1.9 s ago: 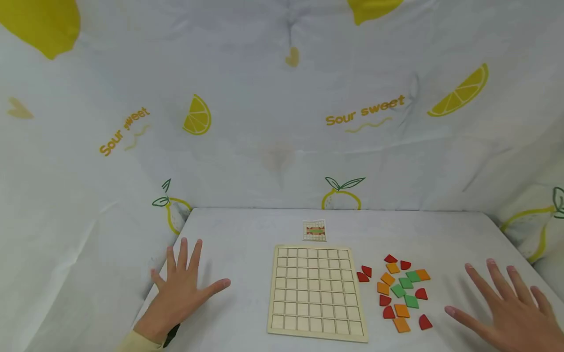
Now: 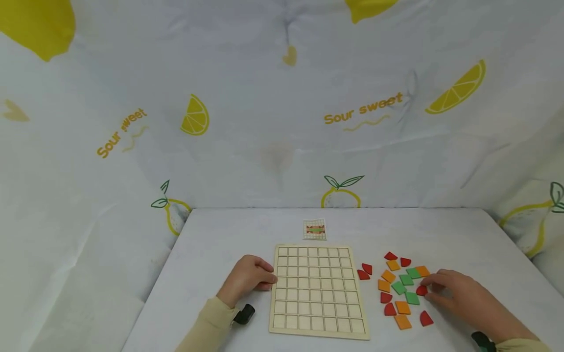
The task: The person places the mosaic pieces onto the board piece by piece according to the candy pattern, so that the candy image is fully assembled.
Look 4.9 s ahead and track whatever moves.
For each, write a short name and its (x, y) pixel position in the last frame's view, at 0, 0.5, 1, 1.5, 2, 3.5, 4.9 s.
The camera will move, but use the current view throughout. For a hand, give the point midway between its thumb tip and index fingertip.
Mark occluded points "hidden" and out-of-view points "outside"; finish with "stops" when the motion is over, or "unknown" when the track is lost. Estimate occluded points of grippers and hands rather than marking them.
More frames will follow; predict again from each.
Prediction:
red quarter-circle tile: (421, 290) (399, 273) (358, 264) (349, 270) stops
orange square tile: (422, 271) (422, 271) (422, 271) (422, 271) (422, 271) (422, 271) (393, 266)
right hand: (432, 297) (409, 280) (367, 270) (357, 276) (357, 276) (428, 267) (402, 274)

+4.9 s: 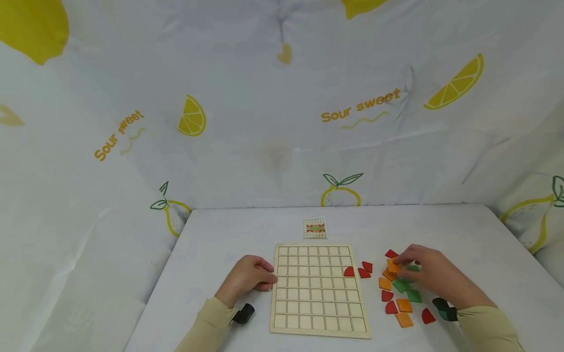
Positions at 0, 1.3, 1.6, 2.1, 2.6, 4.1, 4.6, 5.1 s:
orange square tile: (394, 265) (350, 282) stops
red quarter-circle tile: (427, 317) hidden hidden hidden hidden (426, 316) (420, 308) (370, 288)
right hand: (403, 272) (359, 286) (359, 287) (358, 286) (375, 286) (434, 328) (431, 319) (381, 296)

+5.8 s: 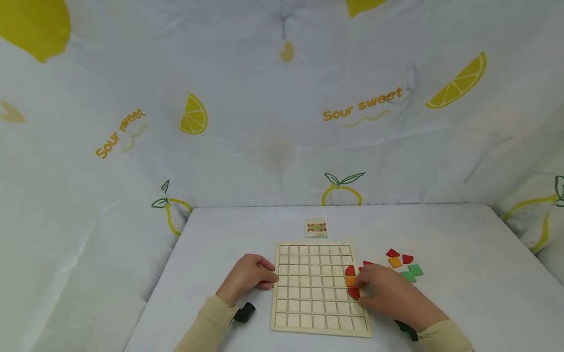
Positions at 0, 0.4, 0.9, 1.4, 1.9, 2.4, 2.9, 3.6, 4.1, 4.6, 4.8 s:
red quarter-circle tile: (407, 259) (407, 259) (407, 259) (407, 259) (407, 259) (407, 259) (407, 258) (403, 256) (404, 254) (407, 250) (403, 249)
right hand: (365, 301) (363, 301) (364, 297) (386, 274) (414, 259) (415, 260) (422, 261) (415, 262) (416, 261) (416, 259) (411, 257)

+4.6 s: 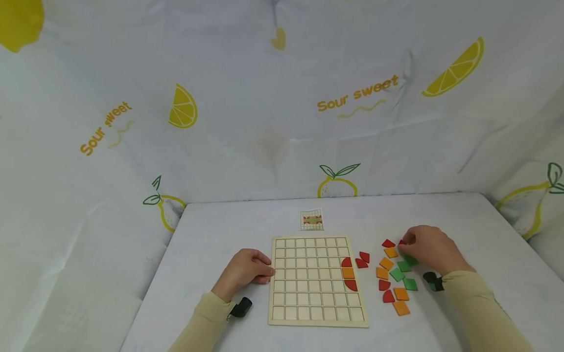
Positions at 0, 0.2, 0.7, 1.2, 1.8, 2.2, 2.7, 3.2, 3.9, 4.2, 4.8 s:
red quarter-circle tile: (403, 242) (399, 240) (349, 250) (337, 259) (334, 261) stops
green square tile: (411, 260) (411, 260) (411, 260) (411, 260) (411, 260) (411, 260) (411, 260) (411, 260) (411, 260) (412, 259) (386, 257)
right hand: (412, 249) (407, 248) (357, 256) (342, 266) (341, 266) (341, 266) (341, 266) (369, 255) (423, 262) (424, 263) (395, 264)

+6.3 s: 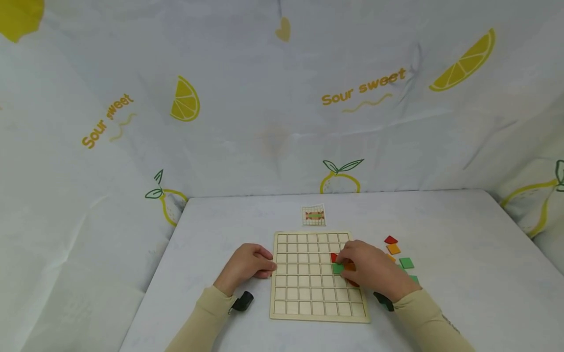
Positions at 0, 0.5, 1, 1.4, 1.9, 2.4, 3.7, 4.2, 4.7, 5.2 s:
red quarter-circle tile: (385, 281) (385, 281) (385, 281) (385, 281) (385, 281) (386, 280) (342, 279) stops
right hand: (347, 274) (347, 272) (379, 273) (417, 281) (413, 280) (389, 288) (346, 287) (346, 286) (348, 282) (408, 263)

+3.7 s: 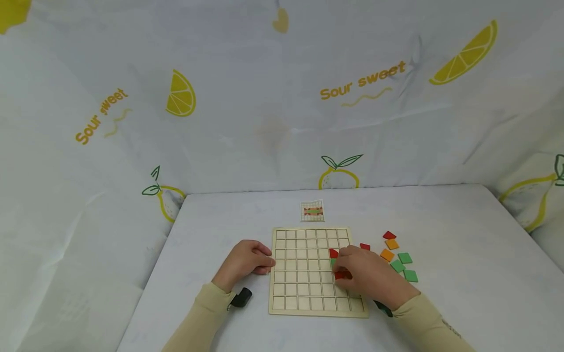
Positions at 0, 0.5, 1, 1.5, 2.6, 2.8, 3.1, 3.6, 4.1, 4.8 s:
green square tile: (405, 258) (405, 258) (405, 258) (405, 258) (383, 253) (362, 252) (338, 255) (327, 263) stops
right hand: (344, 283) (345, 282) (347, 277) (406, 258) (391, 258) (371, 258) (348, 261) (337, 268) stops

